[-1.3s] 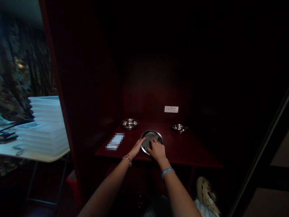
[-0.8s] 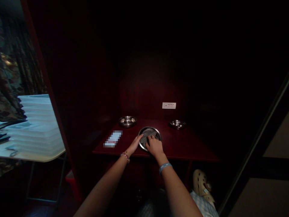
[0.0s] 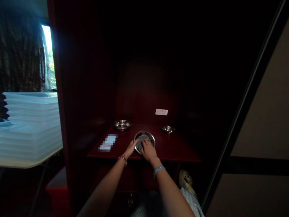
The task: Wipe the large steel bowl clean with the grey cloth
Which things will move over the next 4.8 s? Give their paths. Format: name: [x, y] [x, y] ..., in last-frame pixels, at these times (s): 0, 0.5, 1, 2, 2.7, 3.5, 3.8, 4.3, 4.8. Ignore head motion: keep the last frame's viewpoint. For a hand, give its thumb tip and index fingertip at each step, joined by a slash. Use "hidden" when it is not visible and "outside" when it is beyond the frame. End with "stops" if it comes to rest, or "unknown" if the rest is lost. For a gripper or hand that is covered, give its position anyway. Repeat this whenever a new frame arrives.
grey cloth: [142, 142] [144, 143] [144, 146] [146, 149] stops
left hand: [140, 138]/[141, 138] [141, 142]/[142, 141] [141, 141]/[142, 139] [143, 144]/[143, 140] stops
right hand: [142, 148]/[142, 142] [140, 151]/[142, 145] [139, 166]/[141, 148] [145, 161]/[143, 150] [145, 159]/[143, 150] [143, 159]/[143, 151] [143, 159]/[141, 152] [142, 160]/[141, 152] [145, 156]/[145, 151]

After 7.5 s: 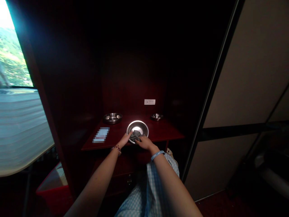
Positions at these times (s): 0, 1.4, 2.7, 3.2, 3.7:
large steel bowl: hidden [139, 128] hidden [136, 119] [137, 119]
grey cloth: [135, 136] [138, 130] [137, 120] [145, 115] [154, 109]
right hand: [135, 140]/[136, 141] [136, 138]/[134, 132] [135, 124]/[132, 122] [149, 113]/[144, 114] [149, 113]/[149, 109]

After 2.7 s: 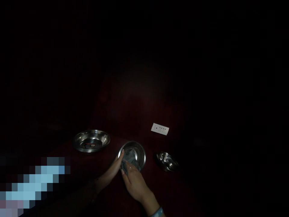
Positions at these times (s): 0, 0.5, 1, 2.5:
grey cloth: [130, 160] [148, 154] [166, 149] [146, 147]
right hand: [122, 170]/[120, 161] [155, 152]/[146, 149] [155, 154]/[157, 144] [147, 153]/[136, 148]

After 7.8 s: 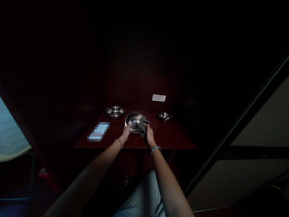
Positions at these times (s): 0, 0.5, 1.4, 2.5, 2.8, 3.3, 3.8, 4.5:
large steel bowl: [135, 122] [138, 124] [139, 125] [139, 126] [140, 126] stops
grey cloth: [143, 126] [144, 126] [146, 130] [146, 131] [146, 131] [147, 131] stops
left hand: [130, 123]/[130, 121] [132, 123]/[132, 122] [132, 122]/[133, 123] [132, 123]/[134, 124] stops
right hand: [147, 125]/[142, 123] [145, 128]/[148, 121] [147, 126]/[151, 124] [144, 128]/[148, 126] [146, 129]/[149, 126] stops

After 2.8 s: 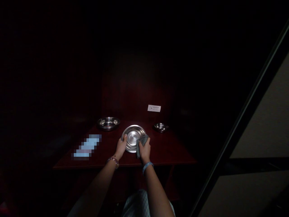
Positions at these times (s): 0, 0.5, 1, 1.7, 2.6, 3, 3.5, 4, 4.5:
grey cloth: [141, 144] [143, 144] [142, 143] [144, 143] [148, 141] [141, 136] [138, 142] [135, 145] [140, 143]
right hand: [141, 141]/[144, 138] [143, 139]/[144, 137] [144, 139]/[144, 137] [145, 137]/[146, 138] [150, 136]/[149, 138] [137, 141]/[137, 134] [135, 145]/[133, 141] [126, 152]/[127, 142] [132, 150]/[135, 142]

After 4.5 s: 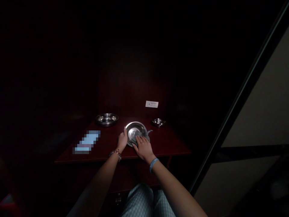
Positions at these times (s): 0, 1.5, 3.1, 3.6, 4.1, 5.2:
grey cloth: [140, 137] [134, 141] [140, 142] [135, 143] [144, 136] [144, 132]
right hand: [133, 143]/[135, 137] [130, 146]/[129, 140] [129, 147]/[134, 142] [133, 149]/[130, 142] [148, 138]/[147, 132] [142, 137]/[144, 127]

